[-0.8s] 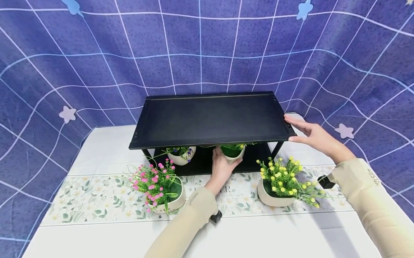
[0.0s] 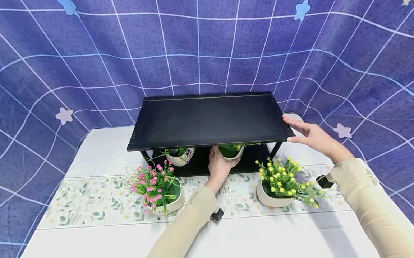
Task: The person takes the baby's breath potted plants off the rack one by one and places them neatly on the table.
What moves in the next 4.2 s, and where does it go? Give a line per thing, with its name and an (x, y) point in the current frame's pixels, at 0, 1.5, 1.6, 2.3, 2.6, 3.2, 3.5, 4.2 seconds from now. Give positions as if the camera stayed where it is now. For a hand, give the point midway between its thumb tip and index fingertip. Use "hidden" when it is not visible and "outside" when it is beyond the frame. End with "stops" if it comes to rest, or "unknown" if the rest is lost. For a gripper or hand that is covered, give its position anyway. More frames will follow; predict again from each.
yellow baby's breath plant in cream pot: (231, 152) (229, 168) (230, 169) (236, 181) (241, 182) (246, 182) stops
left hand: (223, 148) (220, 169) (220, 170) (223, 184) (228, 184) (235, 184) (234, 183) (216, 173)

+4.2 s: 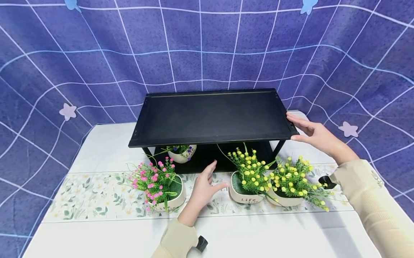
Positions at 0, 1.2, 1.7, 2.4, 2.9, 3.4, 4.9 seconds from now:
purple baby's breath plant in cream pot: (182, 153) (182, 153) (182, 153) (186, 152) (186, 151) (186, 151) (196, 155)
left hand: (217, 171) (184, 158) (183, 157) (179, 153) (180, 151) (181, 150) (190, 157)

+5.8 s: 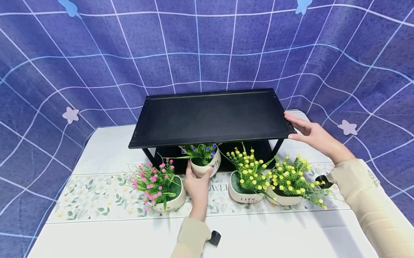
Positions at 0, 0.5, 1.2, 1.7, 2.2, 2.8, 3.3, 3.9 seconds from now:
purple baby's breath plant in cream pot: (204, 159) (208, 163) (209, 172) (210, 177) (210, 180) stops
left hand: (196, 163) (199, 167) (197, 178) (198, 183) (193, 187) (188, 189) (192, 193) (189, 193)

